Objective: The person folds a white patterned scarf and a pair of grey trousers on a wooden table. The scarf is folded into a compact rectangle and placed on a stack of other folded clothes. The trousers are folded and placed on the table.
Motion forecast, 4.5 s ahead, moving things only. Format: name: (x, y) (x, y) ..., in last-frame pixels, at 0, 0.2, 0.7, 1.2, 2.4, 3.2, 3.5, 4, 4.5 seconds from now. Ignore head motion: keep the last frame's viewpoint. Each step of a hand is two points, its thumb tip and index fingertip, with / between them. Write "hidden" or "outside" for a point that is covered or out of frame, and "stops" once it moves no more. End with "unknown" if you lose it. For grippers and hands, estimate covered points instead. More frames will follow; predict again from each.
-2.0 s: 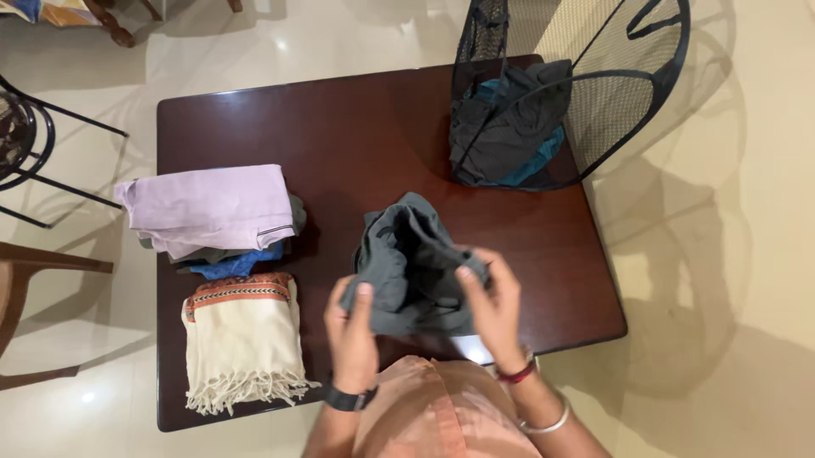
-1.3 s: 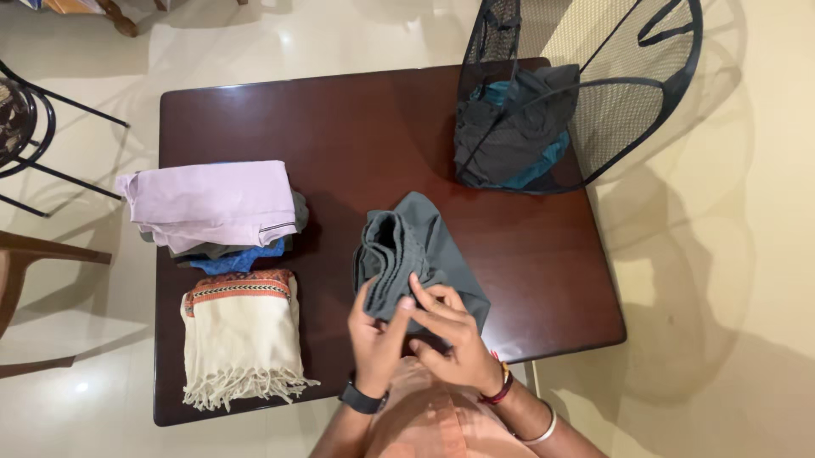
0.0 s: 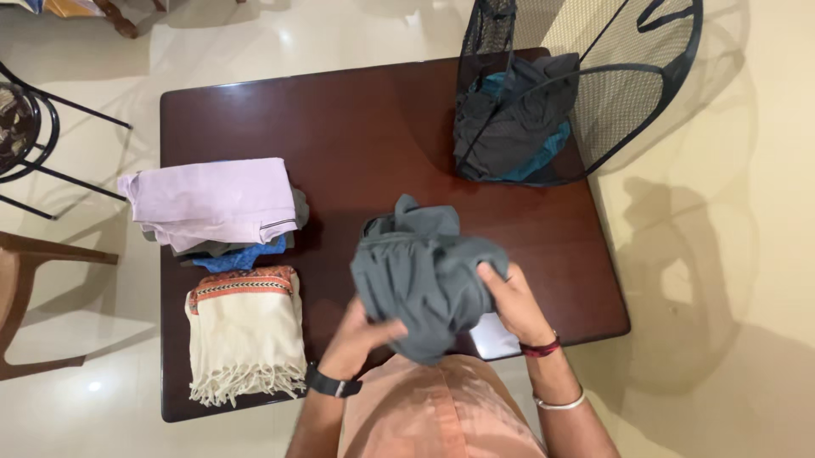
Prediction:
grey trousers: (424, 282) (426, 271) (438, 264) (421, 270) (420, 228) (435, 280) (413, 277) (433, 247) (428, 280)
left hand: (402, 322)/(396, 283) (414, 332)/(404, 289) (413, 310)/(400, 271) (401, 304)/(398, 281) (367, 259)/(357, 188) (400, 293)/(410, 268) (423, 299)/(425, 290) (362, 244)/(343, 238) (374, 274)/(353, 257)
right hand: (477, 271)/(464, 264) (465, 306)/(460, 268) (455, 314)/(457, 262) (457, 294)/(453, 258) (538, 254)/(548, 217) (477, 284)/(465, 241) (458, 265)/(463, 230) (520, 210)/(521, 193) (496, 250)/(506, 248)

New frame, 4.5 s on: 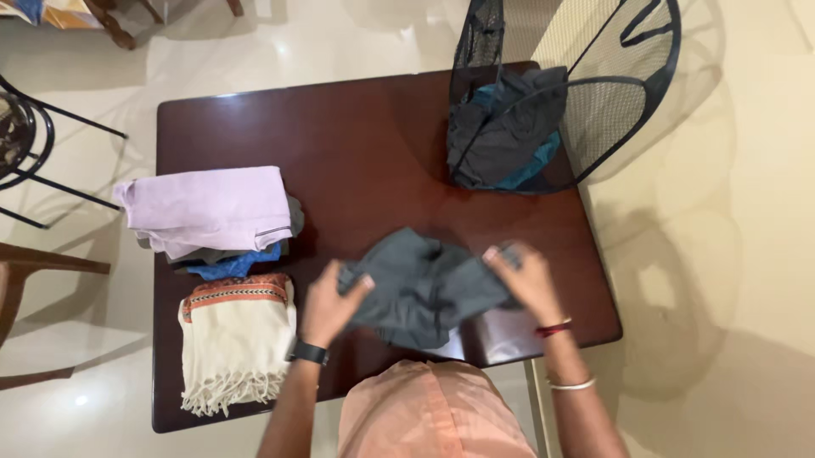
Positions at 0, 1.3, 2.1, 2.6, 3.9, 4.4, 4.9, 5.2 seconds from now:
grey trousers: (423, 288) (391, 204) (403, 305) (373, 227) (383, 276) (359, 281) (352, 276) (350, 276)
left hand: (369, 282)/(349, 265) (335, 269)/(321, 251) (387, 355)/(369, 340) (361, 292)/(361, 277) (411, 337)/(402, 336) (395, 350)/(415, 324) (408, 354)/(399, 360) (407, 353)/(415, 346)
right hand: (490, 257)/(501, 254) (504, 209)/(501, 199) (463, 333)/(469, 317) (452, 246)/(451, 236) (421, 329)/(410, 298) (413, 273)/(422, 263) (410, 177)/(414, 184) (408, 153)/(413, 136)

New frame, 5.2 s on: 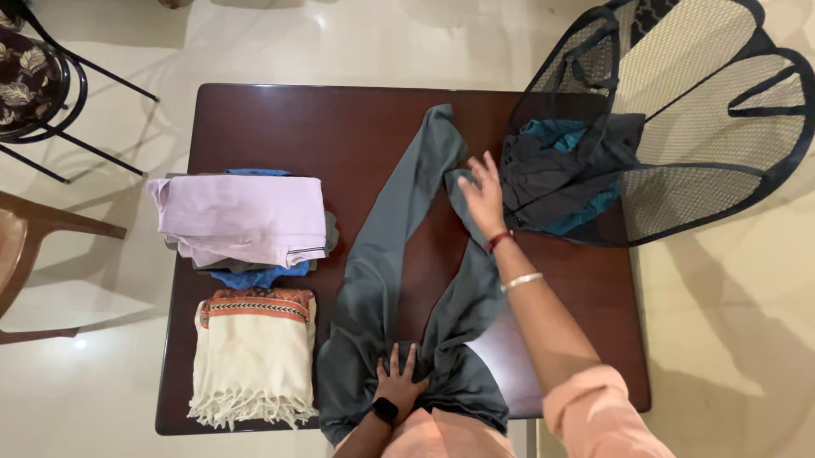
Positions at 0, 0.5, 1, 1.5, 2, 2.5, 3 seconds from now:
left hand: (422, 387)/(430, 379) (418, 377)/(430, 366) (420, 378)/(411, 374) (411, 388)/(404, 393) (413, 387)/(406, 393) (412, 389)/(406, 392) (413, 376)/(425, 342)
right hand: (461, 179)/(469, 160) (434, 284)/(439, 257) (438, 261)/(456, 214) (460, 172)/(475, 146) (467, 155)/(477, 156) (460, 187)/(468, 159) (433, 350)/(436, 334)

